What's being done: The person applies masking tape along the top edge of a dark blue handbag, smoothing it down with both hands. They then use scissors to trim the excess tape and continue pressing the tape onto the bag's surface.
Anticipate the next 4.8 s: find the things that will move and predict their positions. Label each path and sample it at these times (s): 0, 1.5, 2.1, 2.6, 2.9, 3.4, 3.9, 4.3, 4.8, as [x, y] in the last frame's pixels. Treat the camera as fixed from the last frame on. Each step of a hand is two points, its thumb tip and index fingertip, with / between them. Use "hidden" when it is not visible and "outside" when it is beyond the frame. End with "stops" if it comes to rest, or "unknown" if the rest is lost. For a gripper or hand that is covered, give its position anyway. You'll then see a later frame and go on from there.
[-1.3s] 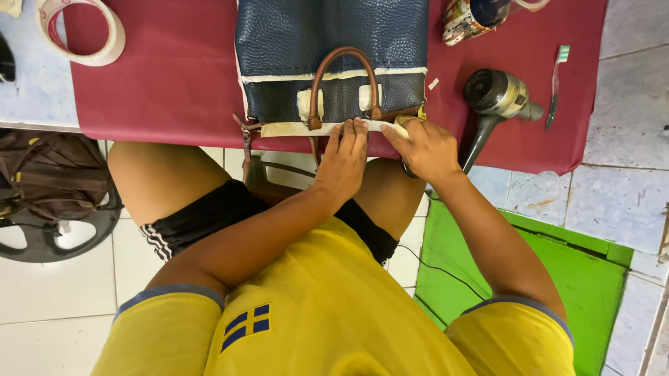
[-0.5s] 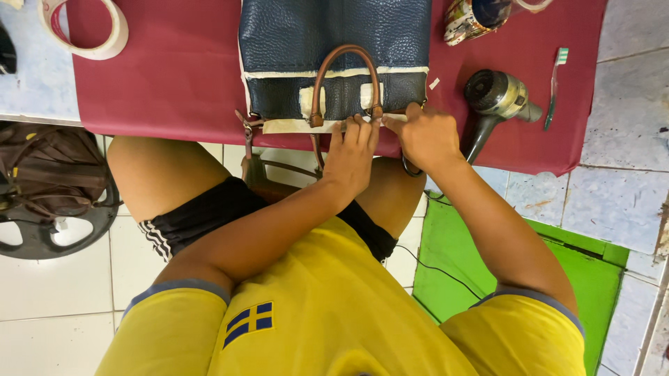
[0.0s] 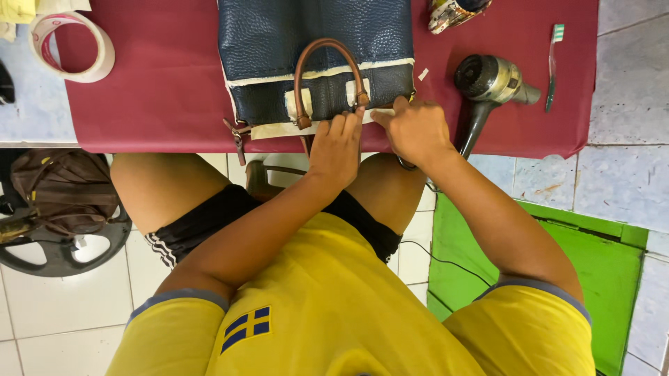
cream masking tape roll: hidden hidden hidden [403, 114] [406, 115] [413, 116] [422, 109] stops
dark blue handbag with brown handles: [317, 50] [309, 48] [307, 50] [306, 49] [310, 46] [307, 44] [302, 39] [307, 38] [311, 34]
left hand: [355, 144]/[361, 109] [356, 146]/[362, 115] [356, 139]/[365, 114] [361, 137]/[361, 119] [371, 146]/[367, 120] [380, 156]/[369, 117] [374, 149]/[370, 115] stops
right hand: [389, 122]/[378, 119] [385, 122]/[393, 122] [386, 120]/[384, 116] [387, 116]/[397, 101] [391, 115]/[399, 103] [394, 113]/[411, 114] [407, 110]/[426, 109] [414, 105]/[430, 106] [415, 102]/[430, 102]

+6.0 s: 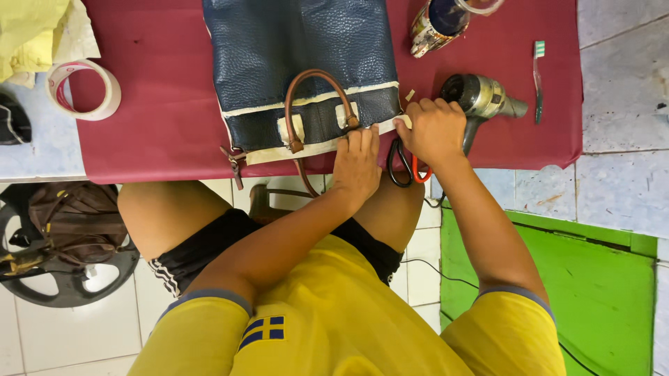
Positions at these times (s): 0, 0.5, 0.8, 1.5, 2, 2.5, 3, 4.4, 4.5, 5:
left hand: [377, 165]/[374, 127] [388, 166]/[386, 124] [382, 171]/[378, 132] [331, 194]/[329, 157] [258, 172]/[258, 158] [248, 160]/[248, 164] [247, 159]/[247, 164] [250, 158]/[255, 151] [266, 172]/[272, 152] [296, 184]/[279, 152]

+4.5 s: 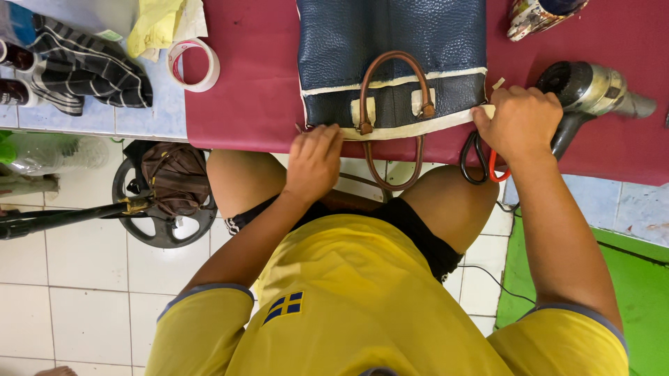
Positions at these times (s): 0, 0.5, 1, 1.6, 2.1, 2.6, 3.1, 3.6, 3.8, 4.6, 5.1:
cream masking tape roll: [489, 112] [489, 112] [490, 112] [489, 112] [493, 112] [501, 109] [498, 110] [493, 110] [505, 108] [528, 110] [524, 111]
red and black handled scissors: [482, 151] [482, 151] [482, 151] [482, 151] [482, 151] [482, 151] [482, 151] [482, 151] [482, 151] [486, 157] [466, 178]
left hand: [333, 150]/[341, 131] [360, 165]/[348, 132] [342, 162]/[328, 130] [368, 174]/[363, 144] [457, 159]/[457, 123] [475, 143]/[476, 111] [474, 112]/[474, 114] [467, 110]/[471, 96] [468, 110]/[474, 94] [477, 114]/[504, 113] [477, 108]/[495, 115]
right hand: [478, 110]/[500, 106] [476, 111]/[498, 105] [477, 112]/[499, 105] [477, 114]/[497, 107] [479, 115]/[500, 108] [487, 112]/[499, 107] [487, 115]/[492, 106] [481, 117]/[487, 100] [494, 124]/[510, 88] [472, 188]/[492, 172] [452, 195]/[461, 190]

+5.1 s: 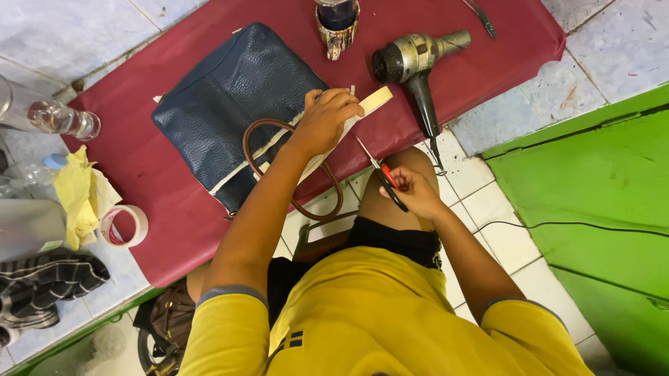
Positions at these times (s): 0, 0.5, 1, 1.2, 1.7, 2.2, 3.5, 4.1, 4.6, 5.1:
cream masking tape roll: [374, 101] [371, 103] [370, 103] [370, 101] [372, 99] [371, 100] [371, 99] [372, 100] [373, 90] [250, 130]
red and black handled scissors: [380, 171] [381, 170] [379, 164] [379, 160] [384, 160] [383, 155] [380, 150] [380, 149] [382, 148] [382, 119]
left hand: [343, 121]/[358, 117] [358, 121]/[366, 88] [359, 123]/[364, 110] [359, 121]/[365, 111] [359, 120]/[366, 109] [358, 119]/[366, 110] [359, 119]/[366, 110] [359, 119]/[366, 109] [363, 112]/[367, 101] [260, 167]/[251, 154]
right hand: [380, 191]/[386, 182] [379, 189]/[384, 176] [379, 183]/[385, 168] [379, 181]/[385, 166] [381, 182]/[390, 166] [381, 175]/[389, 162] [384, 170]/[391, 161] [384, 167]/[389, 160] [388, 167]/[392, 159] [383, 142]/[400, 129]

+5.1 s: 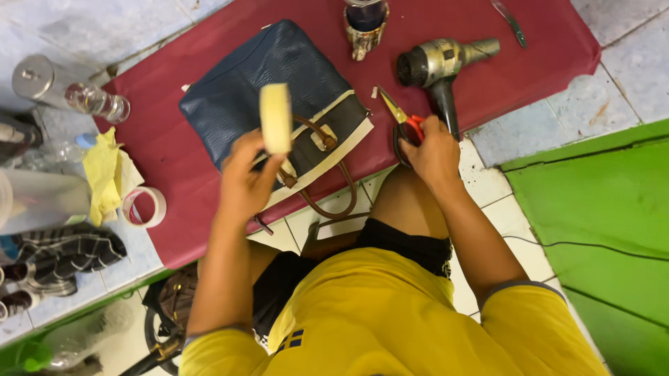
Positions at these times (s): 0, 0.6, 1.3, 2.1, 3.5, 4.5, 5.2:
cream masking tape roll: [276, 119] [193, 191] [189, 189] stops
left hand: [282, 155]/[275, 142] [207, 208]/[203, 208] [205, 204]/[201, 202] [244, 200]/[240, 190] [367, 178]/[354, 138] [369, 189]/[334, 156] [345, 206]/[307, 177]
right hand: [403, 142]/[422, 130] [371, 125]/[372, 120] [368, 121]/[369, 121] [362, 122]/[371, 116] [360, 121]/[358, 125] stops

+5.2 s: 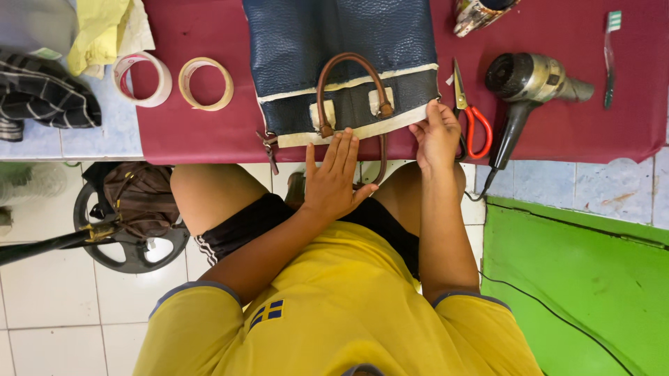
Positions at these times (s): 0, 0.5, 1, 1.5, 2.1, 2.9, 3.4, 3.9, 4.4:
left hand: [379, 185]/[356, 137] [340, 183]/[314, 141] [316, 177]/[297, 138] [280, 144]/[292, 134] [281, 138]/[287, 134] [301, 154]/[305, 138] [307, 143]/[311, 135] [302, 134]/[305, 131] [300, 133]/[304, 130]
right hand: [433, 101]/[427, 107] [435, 101]/[430, 109] [435, 102]/[429, 110] [436, 102]/[430, 109] [438, 107]/[435, 108] [433, 110]/[433, 107] [432, 108]/[429, 106] [429, 126]/[450, 121] [345, 136]/[346, 136]

